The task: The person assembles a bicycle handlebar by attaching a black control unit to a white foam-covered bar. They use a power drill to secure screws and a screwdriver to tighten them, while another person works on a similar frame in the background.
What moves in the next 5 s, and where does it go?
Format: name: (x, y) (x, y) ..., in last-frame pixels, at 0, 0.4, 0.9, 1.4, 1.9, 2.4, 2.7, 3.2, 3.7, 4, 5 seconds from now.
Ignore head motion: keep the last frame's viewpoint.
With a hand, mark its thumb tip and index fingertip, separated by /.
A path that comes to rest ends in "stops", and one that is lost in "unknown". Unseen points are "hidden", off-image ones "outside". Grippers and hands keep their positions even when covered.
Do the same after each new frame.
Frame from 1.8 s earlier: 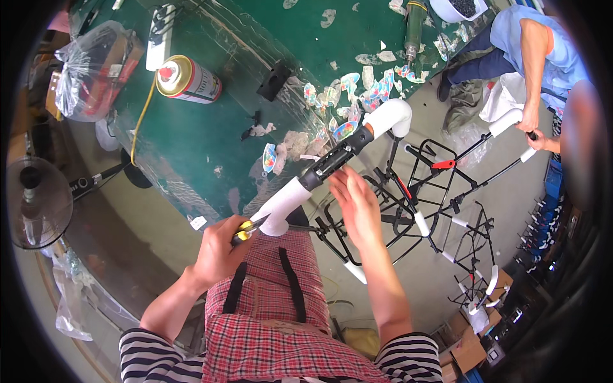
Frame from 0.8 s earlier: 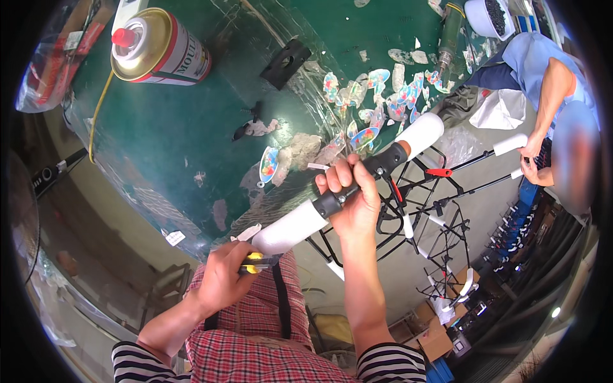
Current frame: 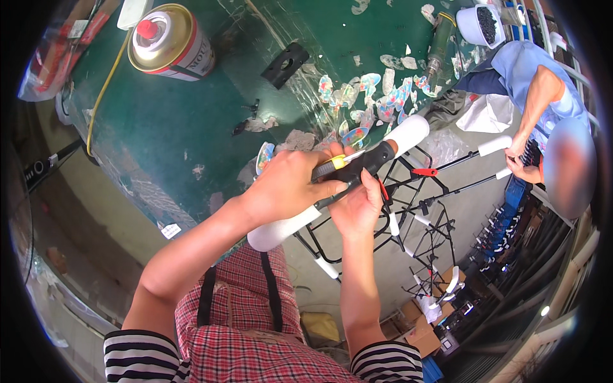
yellow and black utility knife: (337, 163) (368, 219) (322, 262) (337, 225) (331, 223) (331, 202) (330, 207) (338, 234) (336, 232) (338, 237) (246, 158)
left hand: (333, 188)/(324, 167) (341, 218)/(351, 196) (332, 276)/(319, 262) (346, 240)/(332, 212) (354, 240)/(340, 213) (348, 214)/(334, 215) (348, 223)/(336, 211) (339, 245)/(336, 206) (337, 244)/(337, 206) (338, 247)/(337, 212) (346, 191)/(358, 166)
right hand: (369, 172)/(347, 148) (369, 180)/(355, 160) (362, 185)/(360, 170) (358, 190)/(358, 175) (357, 191)/(355, 178) (357, 194)/(356, 188) (355, 192)/(354, 184) (355, 203)/(355, 183) (355, 189)/(352, 174) stops

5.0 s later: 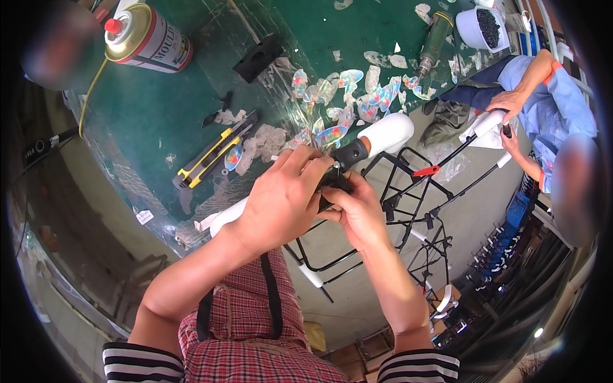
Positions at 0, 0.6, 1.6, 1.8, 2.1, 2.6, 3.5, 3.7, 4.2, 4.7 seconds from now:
left hand: (313, 192)/(326, 164) (317, 195)/(319, 184) (324, 202)/(323, 190) (321, 201)/(319, 190) (316, 189)/(311, 184) (318, 196)/(311, 166) (382, 339)/(320, 323) outside (384, 372)/(333, 354) (207, 169)/(200, 141)
right hand: (326, 187)/(325, 177) (337, 186)/(325, 172) (342, 181)/(327, 175) (342, 181)/(328, 175) (340, 183)/(328, 179) (338, 188)/(328, 178) (325, 199)/(328, 174) stops

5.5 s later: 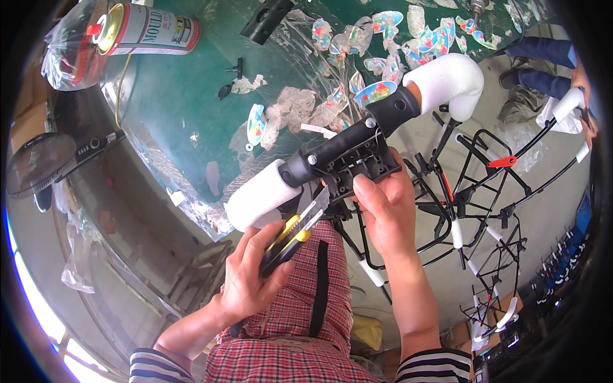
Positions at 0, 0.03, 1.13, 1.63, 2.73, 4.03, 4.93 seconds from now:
yellow and black utility knife: (292, 235) (292, 234) (259, 113) (261, 109) (249, 124) (253, 112) (251, 116)
black handlebar frame with white foam grips: (343, 144) (342, 143) (327, 164) (325, 175) (320, 180) stops
left hand: (288, 262)/(279, 222) (286, 262)/(278, 224) (245, 126)/(246, 113) (250, 120)/(251, 111) (228, 150)/(276, 142) (232, 139)/(271, 127) (232, 147)/(272, 138)
right hand: (353, 179)/(359, 149) (352, 180)/(358, 148) (259, 215)/(270, 167) (258, 207)/(258, 177) (258, 208)/(269, 164) (257, 207)/(267, 170) (256, 210)/(266, 172)

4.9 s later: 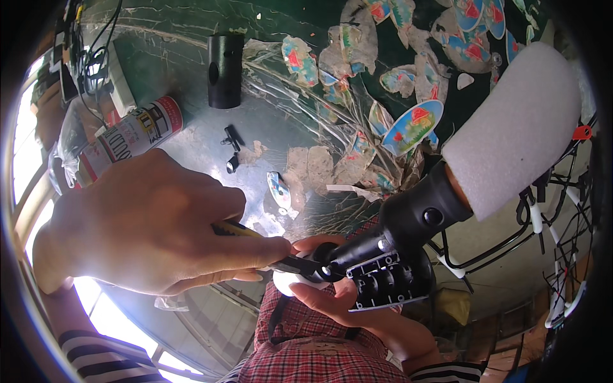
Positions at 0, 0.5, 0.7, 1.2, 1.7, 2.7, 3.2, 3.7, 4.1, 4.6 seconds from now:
yellow and black utility knife: (244, 237) (241, 192) (247, 228) (241, 208) (251, 227) (240, 182) (246, 234) (250, 230) (250, 213) (276, 228)
left hand: (238, 273)/(276, 251) (238, 236)/(268, 214) (240, 262)/(277, 241) (239, 246)/(277, 228) (247, 263)/(286, 244) (245, 221)/(275, 202) (245, 274)/(281, 257) (241, 269)/(278, 253) (244, 253)/(283, 238) (261, 237)/(263, 219)
right hand: (292, 291)/(298, 250) (291, 295)/(296, 251) (296, 291)/(297, 254) (293, 295)/(299, 248) (309, 274)/(296, 258) (293, 293)/(296, 250) (293, 290)/(300, 244) (294, 290)/(300, 246) (298, 289)/(295, 260) (294, 292)/(299, 246)

